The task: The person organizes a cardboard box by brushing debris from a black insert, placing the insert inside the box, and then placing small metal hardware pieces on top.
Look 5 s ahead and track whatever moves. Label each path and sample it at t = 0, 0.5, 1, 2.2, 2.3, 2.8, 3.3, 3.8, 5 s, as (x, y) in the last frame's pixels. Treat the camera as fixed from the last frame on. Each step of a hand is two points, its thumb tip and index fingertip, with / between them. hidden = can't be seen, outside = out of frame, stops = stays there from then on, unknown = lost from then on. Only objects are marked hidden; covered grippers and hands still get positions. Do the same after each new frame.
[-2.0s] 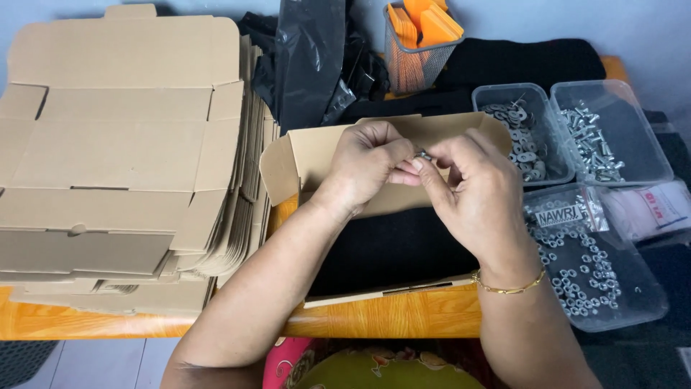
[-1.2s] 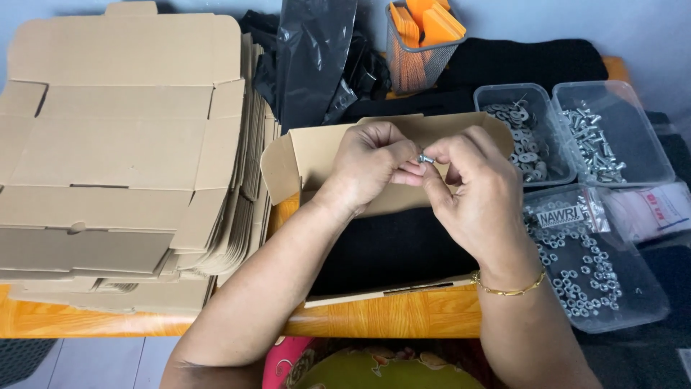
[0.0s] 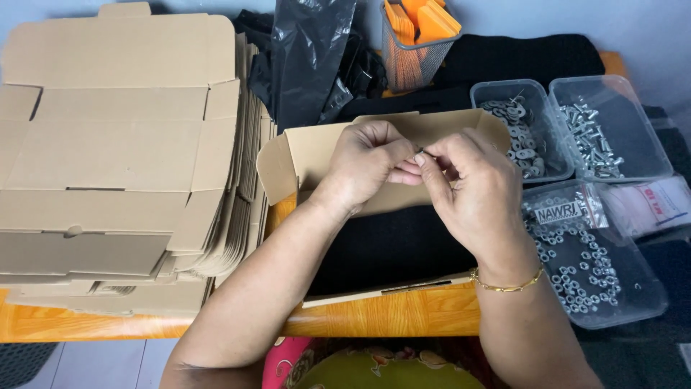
small silver bolt with nut: (421, 151) (422, 151) (421, 148) (423, 146) (423, 150) (425, 160) (425, 148) (422, 146) (440, 139)
left hand: (416, 151)/(417, 154) (416, 151)/(418, 153) (415, 148)/(418, 152) (417, 147)/(421, 150) (415, 147)/(418, 149) (423, 152)/(425, 155) (420, 146)/(423, 150) (421, 140)/(428, 145) (433, 139)/(443, 140)
right hand: (425, 152)/(427, 154) (425, 154)/(432, 159) (424, 153)/(432, 163) (426, 148)/(435, 162) (421, 153)/(431, 150) (433, 144)/(434, 153) (426, 147)/(431, 148) (426, 145)/(427, 151) (451, 137)/(450, 128)

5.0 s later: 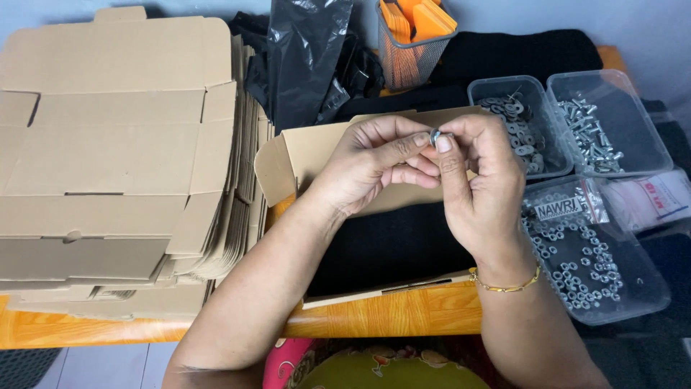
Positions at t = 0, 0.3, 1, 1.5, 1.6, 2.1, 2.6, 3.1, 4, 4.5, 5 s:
small silver bolt with nut: (435, 136) (433, 139) (433, 141) (437, 151) (434, 148) stops
left hand: (428, 137)/(438, 137) (428, 140)/(436, 139) (427, 143)/(433, 142) (436, 150)/(440, 148) (434, 148)/(440, 146) (420, 142)/(427, 139) stops
right hand: (445, 133)/(444, 125) (439, 135)/(441, 130) (442, 139)/(444, 135) (453, 134)/(456, 151) (451, 132)/(456, 152) (427, 147)/(431, 139) (431, 145)/(435, 136) (436, 148)/(438, 146) (434, 146)/(434, 142) (436, 147)/(438, 144) (432, 147)/(440, 145)

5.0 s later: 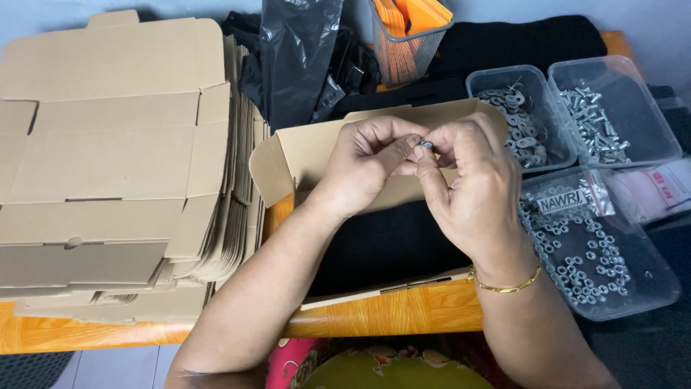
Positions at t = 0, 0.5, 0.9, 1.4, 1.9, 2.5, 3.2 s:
right hand: (426, 143)/(434, 140) (422, 150)/(425, 144) (435, 134)/(433, 129) (439, 130)/(437, 128) (438, 130)/(439, 125) (441, 129)/(441, 127) (444, 141)/(449, 141)

